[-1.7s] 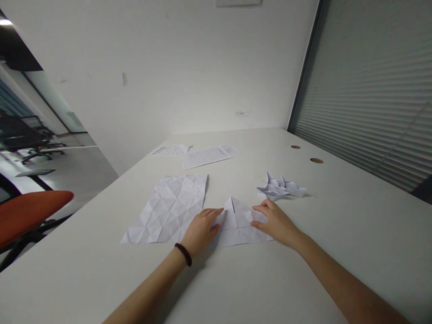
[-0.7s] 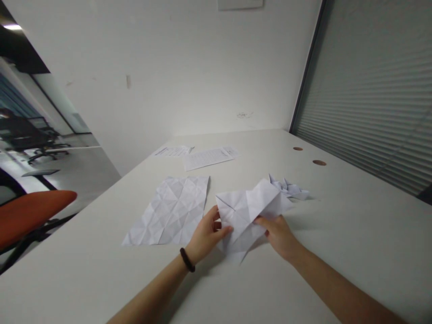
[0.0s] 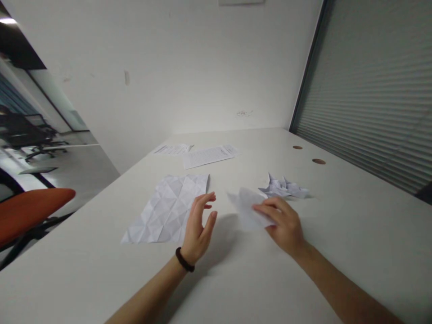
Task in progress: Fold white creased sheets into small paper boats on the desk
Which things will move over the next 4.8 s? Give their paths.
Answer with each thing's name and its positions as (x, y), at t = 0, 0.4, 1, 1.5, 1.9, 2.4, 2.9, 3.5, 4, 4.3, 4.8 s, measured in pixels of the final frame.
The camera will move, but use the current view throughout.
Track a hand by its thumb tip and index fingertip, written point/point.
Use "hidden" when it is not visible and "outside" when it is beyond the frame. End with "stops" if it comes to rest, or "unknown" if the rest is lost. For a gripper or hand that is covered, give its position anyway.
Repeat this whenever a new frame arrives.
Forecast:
white folded paper (boat): (248, 209) (238, 225) (240, 218) (238, 219) (236, 224) (240, 231) (238, 236) (237, 236) (238, 233) (239, 229) (238, 224)
left hand: (214, 211)/(216, 196) (240, 259)/(242, 231) (218, 224)/(224, 217) (224, 232)/(229, 218) (222, 217)/(216, 194) (220, 229)/(237, 215) (235, 255)/(243, 230) (239, 247)/(243, 227) (238, 250)/(239, 217) (234, 244)/(234, 209) (234, 227)/(226, 198)
right hand: (264, 213)/(254, 209) (255, 243)/(238, 235) (261, 217)/(252, 210) (246, 232)/(245, 213) (252, 220)/(243, 213) (256, 224)/(243, 212) (247, 244)/(235, 228) (242, 246)/(241, 243) (244, 237)/(239, 215) (245, 229)/(245, 204) (245, 229)/(240, 206)

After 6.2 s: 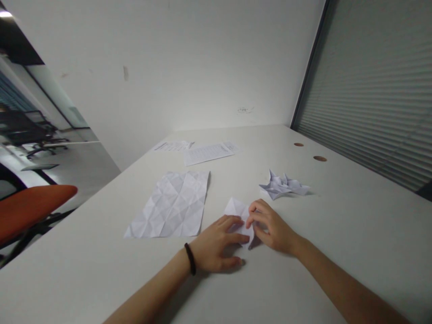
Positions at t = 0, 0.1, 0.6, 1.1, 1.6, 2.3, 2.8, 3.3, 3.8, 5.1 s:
white folded paper (boat): (240, 221) (240, 221) (241, 223) (241, 232) (240, 237) (245, 240) (239, 197) (244, 221) (244, 225) (241, 229)
left hand: (241, 266)/(252, 243) (242, 269)/(252, 244) (238, 242)/(243, 222) (233, 222)/(234, 231) (229, 230)/(237, 213) (232, 231)/(236, 207) (219, 204)/(212, 203) (220, 218)/(231, 209) (234, 245)/(245, 226) (228, 222)/(235, 208)
right hand: (256, 227)/(247, 229) (255, 228)/(249, 231) (253, 239)/(239, 225) (248, 223)/(243, 224) (246, 230)/(243, 214) (247, 229)/(240, 211) (249, 214)/(250, 203) (253, 215)/(248, 214) (255, 228)/(241, 226) (250, 220)/(238, 215)

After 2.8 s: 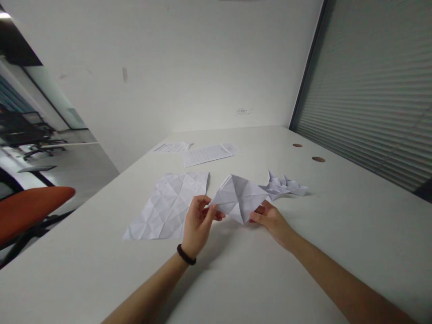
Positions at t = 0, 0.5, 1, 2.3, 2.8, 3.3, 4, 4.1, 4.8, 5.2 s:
white folded paper (boat): (238, 198) (243, 222) (243, 226) (240, 230) (240, 226) (239, 228) (240, 234) (240, 234) (241, 229) (241, 228)
left hand: (218, 205)/(211, 204) (219, 219)/(230, 210) (233, 246)/(245, 227) (228, 223)/(234, 209) (236, 238)/(240, 227) (230, 223)/(235, 223) (230, 224)/(236, 226) (229, 225)/(235, 225) (228, 232)/(231, 237) (232, 233)/(232, 239)
right hand: (248, 215)/(249, 204) (253, 216)/(248, 215) (254, 229)/(241, 227) (249, 221)/(238, 216) (248, 235)/(243, 229) (244, 220)/(242, 226) (243, 226)/(237, 218) (243, 227)/(238, 218) (253, 233)/(247, 234) (250, 235)/(248, 238)

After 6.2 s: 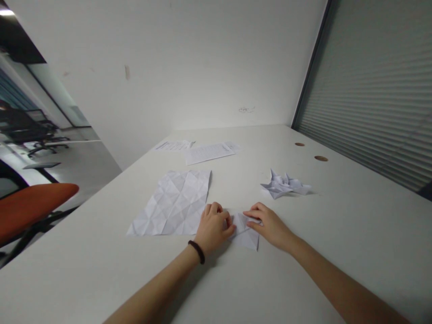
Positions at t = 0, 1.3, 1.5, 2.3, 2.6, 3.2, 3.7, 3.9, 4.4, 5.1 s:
white folded paper (boat): (244, 230) (242, 222) (244, 226) (244, 224) (244, 228) (240, 224) (240, 221) (240, 221) (242, 224) (243, 227)
left hand: (234, 225)/(231, 226) (240, 231)/(244, 221) (240, 236)/(243, 233) (235, 230)/(246, 218) (240, 236)/(247, 220) (235, 219)/(240, 215) (235, 230)/(239, 229) (238, 229)/(238, 230) (237, 224)/(238, 227) (234, 225)/(239, 216)
right hand: (246, 223)/(241, 214) (251, 224)/(246, 226) (250, 231)/(239, 227) (245, 226)/(244, 217) (244, 223)/(241, 215) (248, 221)/(242, 209) (249, 226)/(243, 227) (245, 230)/(242, 227) (244, 223)/(246, 229) (245, 223)/(241, 217)

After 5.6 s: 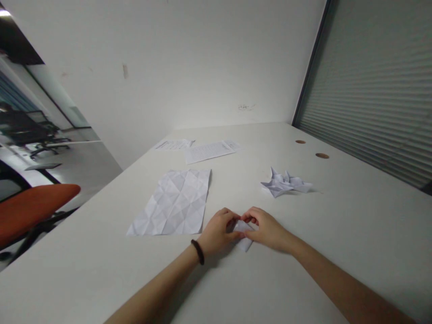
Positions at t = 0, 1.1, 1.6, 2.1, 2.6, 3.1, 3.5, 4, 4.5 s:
white folded paper (boat): (244, 234) (243, 217) (245, 228) (244, 225) (245, 225) (244, 225) (244, 223) (247, 212) (276, 193)
left hand: (245, 235)/(242, 223) (239, 220)/(242, 212) (244, 233)/(244, 233) (238, 229)/(238, 237) (238, 230)/(243, 217) (239, 224)/(242, 224) (230, 218)/(233, 221) (222, 210)/(226, 209) (216, 217)/(203, 195)
right hand: (244, 232)/(241, 222) (243, 223)/(243, 217) (247, 233)/(241, 233) (244, 223)/(248, 231) (245, 227)/(242, 219) (244, 230)/(244, 225) (252, 220)/(252, 223) (267, 206)/(265, 208) (293, 189)/(287, 189)

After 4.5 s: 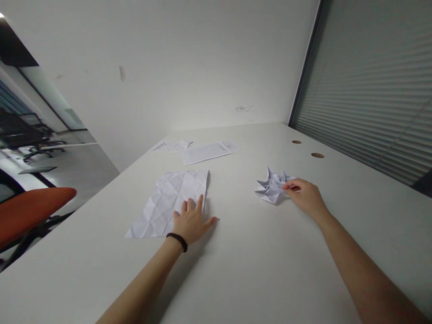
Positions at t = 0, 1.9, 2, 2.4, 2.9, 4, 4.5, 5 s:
white folded paper (boat): (272, 193) (290, 198) stops
white creased sheet: (173, 203) (236, 220) (237, 221) (236, 222) (233, 218) (243, 231) stops
white creased sheet: hidden (179, 200) (177, 202) (169, 213) stops
left hand: (214, 217)/(201, 196) (208, 209)/(198, 192) unknown
right hand: (289, 188)/(283, 189) (264, 204)/(254, 196) (265, 205)/(255, 198) (260, 209)/(252, 196) (265, 201)/(261, 185) (254, 213)/(250, 201) (255, 209)/(253, 194) (256, 215)/(247, 211)

